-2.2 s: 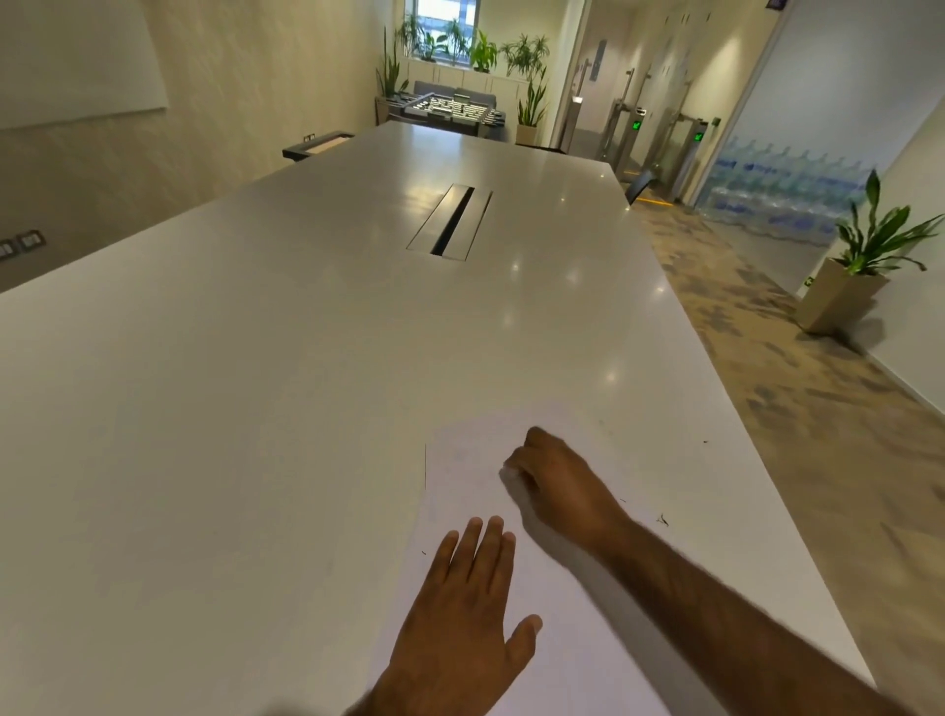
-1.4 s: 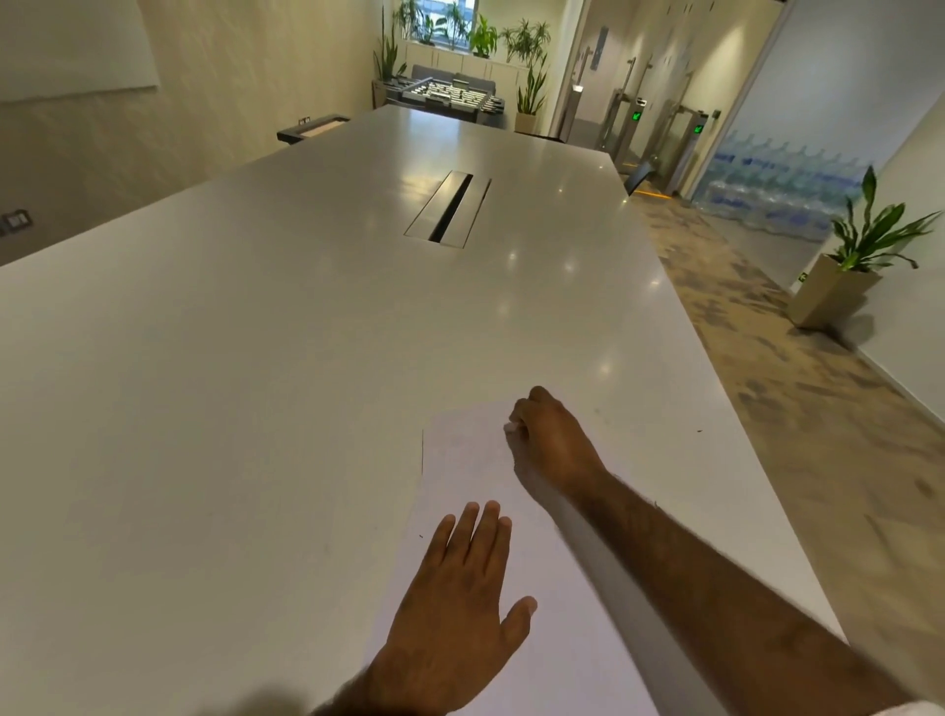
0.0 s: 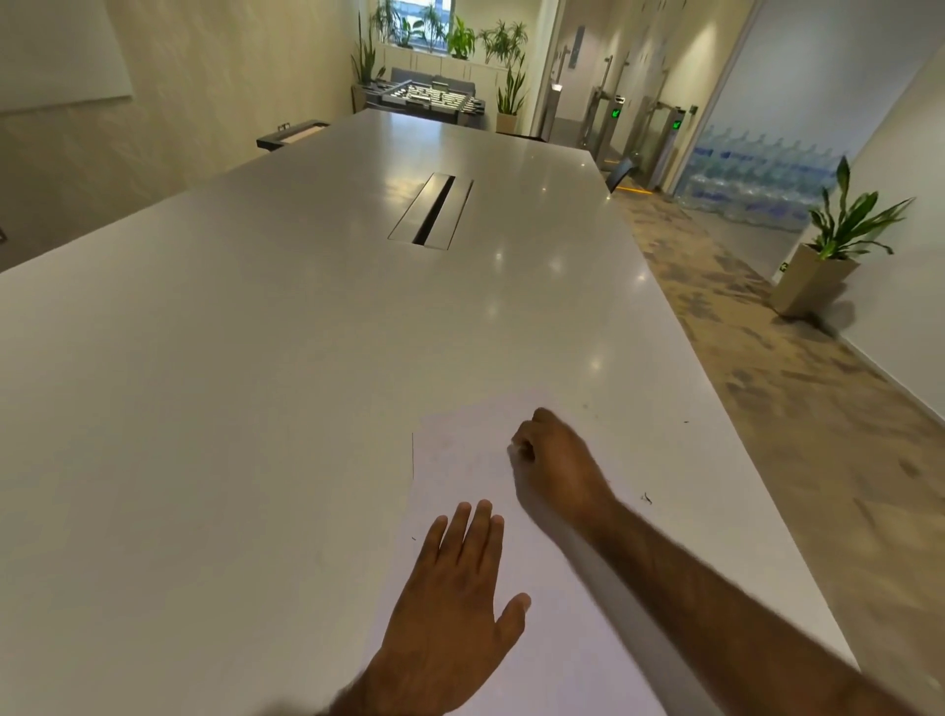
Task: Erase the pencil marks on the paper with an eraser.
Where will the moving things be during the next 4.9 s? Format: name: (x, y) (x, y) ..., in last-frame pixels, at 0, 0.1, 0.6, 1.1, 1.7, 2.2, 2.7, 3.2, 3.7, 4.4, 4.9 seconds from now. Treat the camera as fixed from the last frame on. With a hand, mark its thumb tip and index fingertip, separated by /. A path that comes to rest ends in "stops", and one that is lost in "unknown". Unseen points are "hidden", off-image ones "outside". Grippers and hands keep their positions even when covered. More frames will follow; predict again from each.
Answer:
small white eraser: (514, 447) (492, 491) (504, 474) (534, 465) (578, 496) (518, 474) (490, 489) (509, 532) (504, 541) (580, 555) (577, 540)
left hand: (518, 584)/(481, 539) (519, 584)/(480, 538) (515, 588)/(479, 538) (514, 587)/(480, 545) (499, 538)/(497, 514) (474, 465)/(496, 458) (481, 465)/(497, 455) (507, 483)/(491, 443) (499, 484)/(490, 449) (497, 494)/(507, 459) (576, 554)/(579, 556)
right hand: (515, 459)/(516, 477) (501, 491)/(505, 509) (521, 465)/(521, 479) (551, 463)/(544, 478) (584, 499)/(583, 491) (511, 486)/(511, 481) (490, 498)/(487, 497) (508, 545)/(506, 545) (503, 547)/(502, 557) (579, 571)/(572, 558) (574, 550)/(572, 538)

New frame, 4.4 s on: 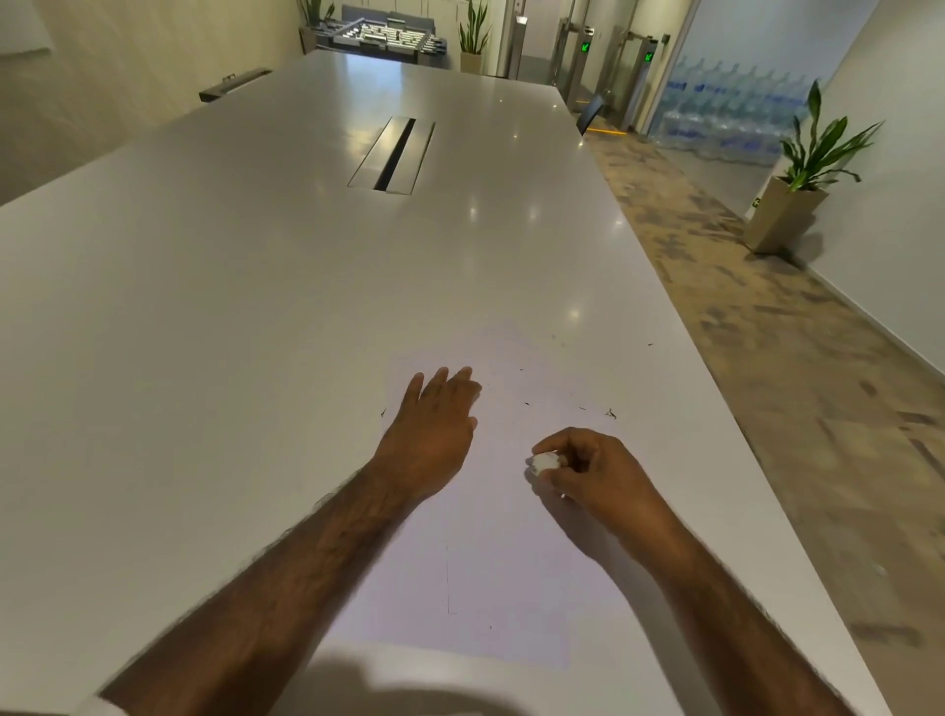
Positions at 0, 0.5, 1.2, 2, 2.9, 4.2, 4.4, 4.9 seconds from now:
small white eraser: (545, 462) (541, 447) (555, 457) (507, 489) (535, 449) (508, 400) (561, 385) (521, 468)
left hand: (467, 419)/(476, 386) (540, 459)/(543, 460) (501, 469)/(484, 409) (479, 462)/(474, 430) (520, 498)/(501, 425) (520, 502)/(479, 447) (522, 498)/(486, 422) (523, 496)/(486, 418)
right hand: (545, 476)/(538, 465) (538, 457)/(537, 448) (547, 460)/(536, 460) (505, 483)/(498, 490) (540, 447)/(529, 455) (529, 393)/(526, 404) (553, 393)/(552, 402) (535, 469)/(529, 480)

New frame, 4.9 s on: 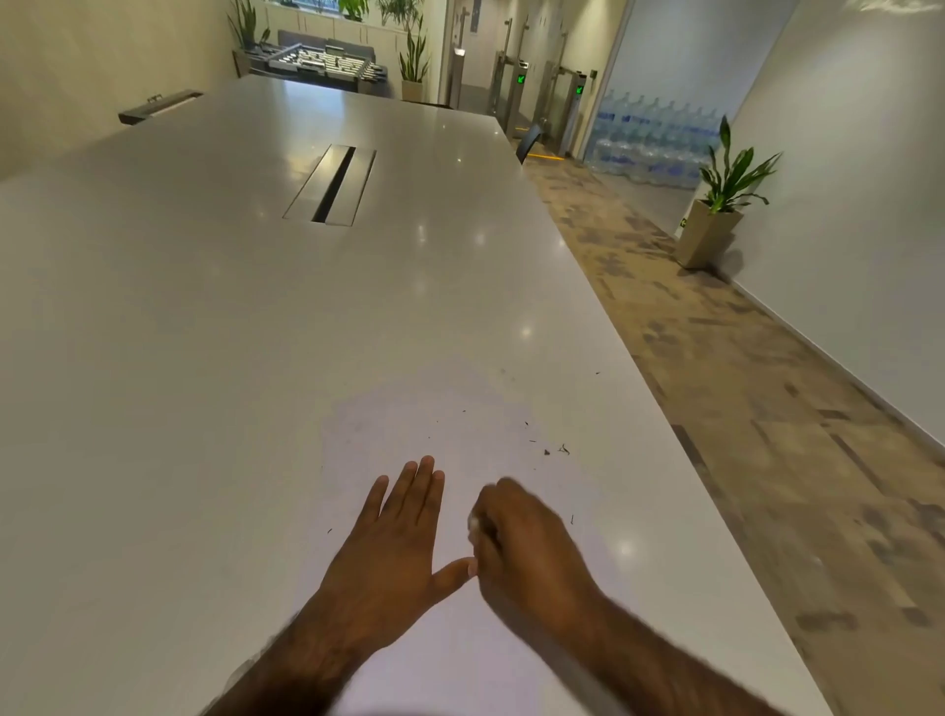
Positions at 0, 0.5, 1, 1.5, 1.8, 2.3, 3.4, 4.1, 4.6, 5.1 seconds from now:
small white eraser: (475, 524) (508, 515) (540, 507) (567, 499) (561, 504) hidden hidden hidden hidden (545, 429)
left hand: (478, 556)/(437, 469) (477, 561)/(439, 470) (477, 565)/(438, 469) (476, 565)/(437, 470) (475, 568)/(438, 469) (480, 566)/(440, 468) (475, 558)/(432, 493) (480, 560)/(443, 463) (478, 552)/(436, 469) (470, 566)/(425, 515)
right hand: (489, 523)/(484, 537) (512, 533)/(511, 551) (556, 507)/(555, 521) (570, 497)/(570, 512) (562, 505)/(563, 519) (523, 455)/(520, 466) (517, 462)/(516, 471) (431, 428)/(430, 435) (510, 416)/(508, 423) (545, 428)/(546, 436)

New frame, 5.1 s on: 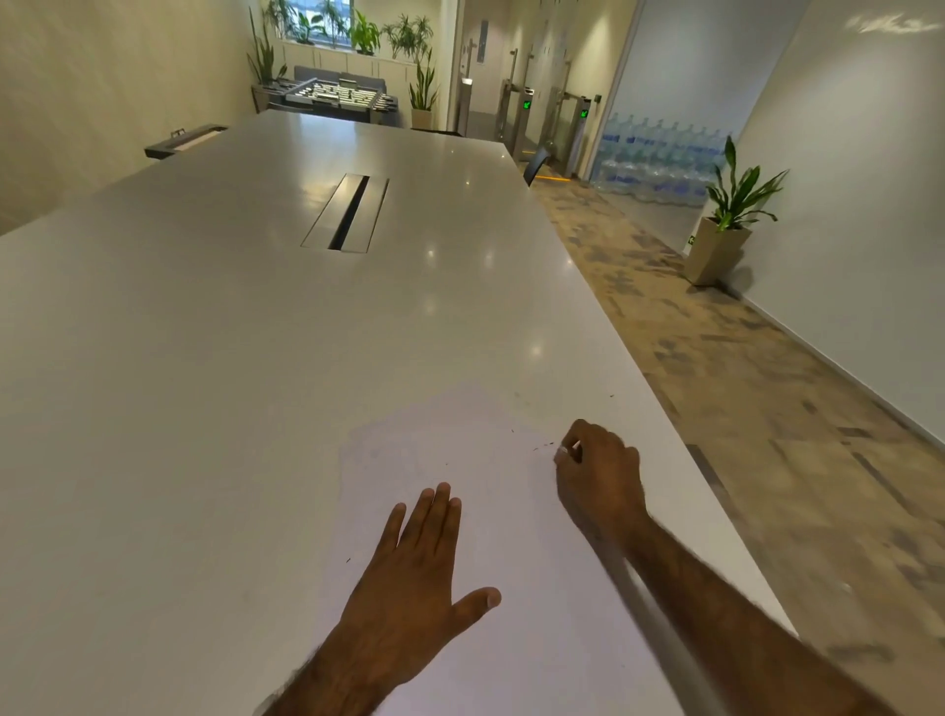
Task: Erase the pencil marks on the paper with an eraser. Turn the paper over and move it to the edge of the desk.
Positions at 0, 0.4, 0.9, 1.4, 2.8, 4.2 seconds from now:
small white eraser: (563, 455) (561, 462) (522, 387) (532, 398) stops
left hand: (490, 596)/(443, 543) (500, 581)/(451, 506) (500, 596)/(462, 492) (500, 581)/(465, 521) (437, 521)/(437, 468) (400, 468)/(421, 439)
right hand: (562, 453)/(563, 462) (557, 460)/(557, 465) (524, 395)/(525, 394) (425, 504)/(426, 460) (486, 530)/(500, 473) (359, 633)/(350, 552)

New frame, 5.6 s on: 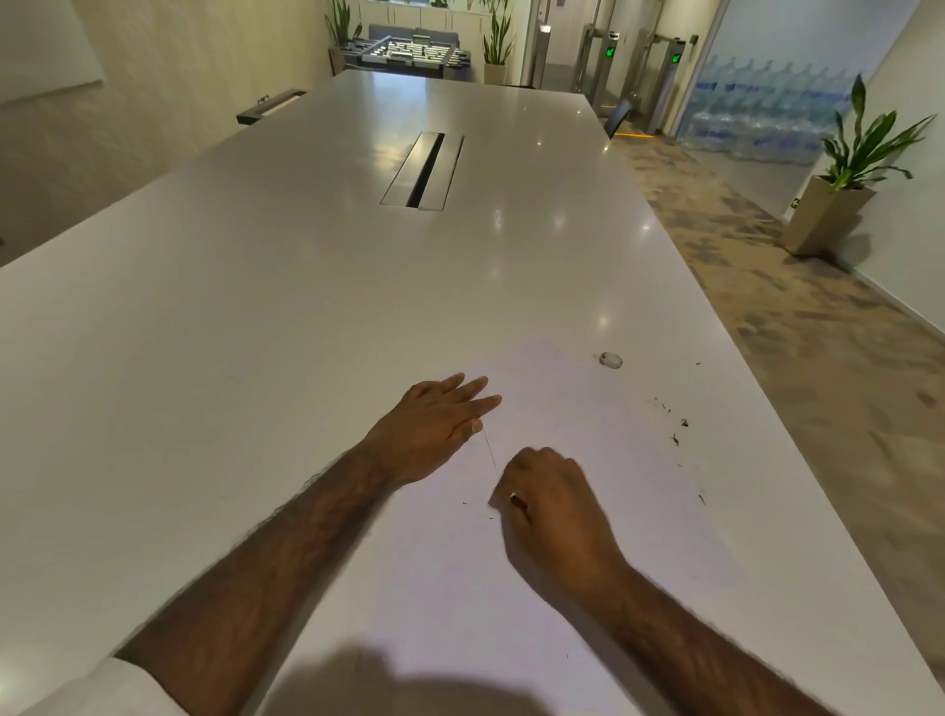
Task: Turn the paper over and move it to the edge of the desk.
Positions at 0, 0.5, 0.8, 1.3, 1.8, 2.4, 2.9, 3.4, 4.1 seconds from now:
left hand: (475, 417)/(495, 391) (475, 414)/(496, 390) (476, 415)/(496, 391) (474, 416)/(495, 391) (474, 417)/(495, 392) (474, 404)/(493, 386) (467, 389)/(494, 377) (492, 361)/(509, 364) (512, 416)/(461, 355)
right hand: (519, 490)/(500, 504) (517, 500)/(500, 503) (506, 503)/(521, 534) (509, 500)/(492, 506) (499, 536)/(507, 535) (692, 423)/(694, 428) (574, 446)/(556, 433) (560, 450)/(549, 442) (559, 460)/(546, 461)

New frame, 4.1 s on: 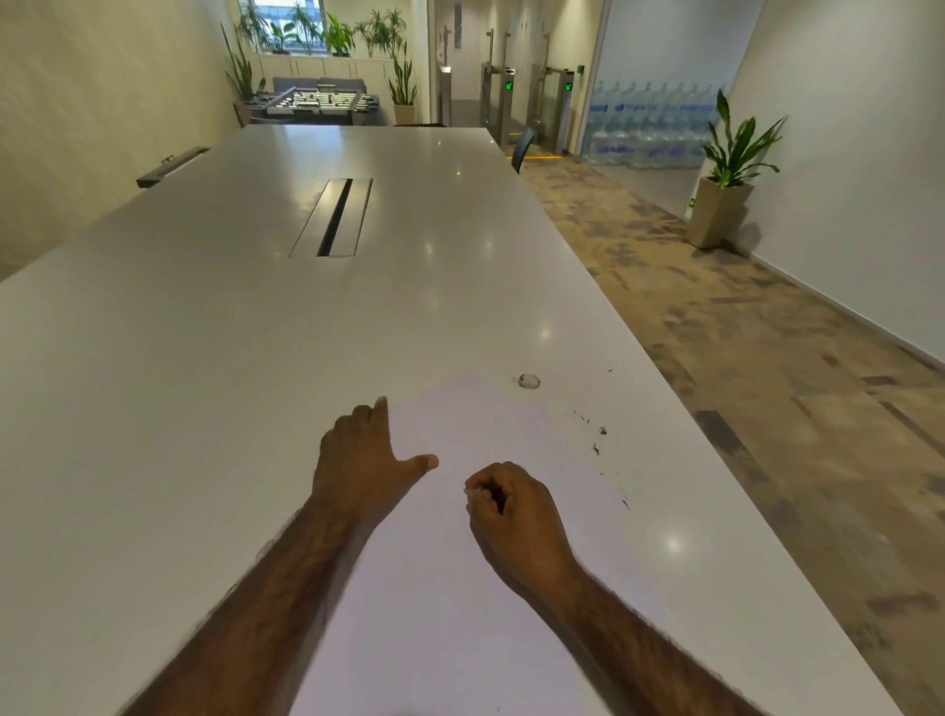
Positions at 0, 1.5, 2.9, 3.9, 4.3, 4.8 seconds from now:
white paper sheets: (461, 539) (436, 524) (470, 280) (446, 360) (443, 353) (444, 347)
left hand: (435, 455)/(378, 401) (387, 453)/(384, 439) (406, 266)/(396, 246) (403, 364)/(393, 351) (401, 364)/(391, 356) (397, 346)/(388, 346)
right hand: (483, 493)/(469, 497) (464, 448)/(495, 416) (543, 296)/(537, 266) (505, 351)/(511, 321) (510, 358)/(508, 333) (507, 350)/(506, 324)

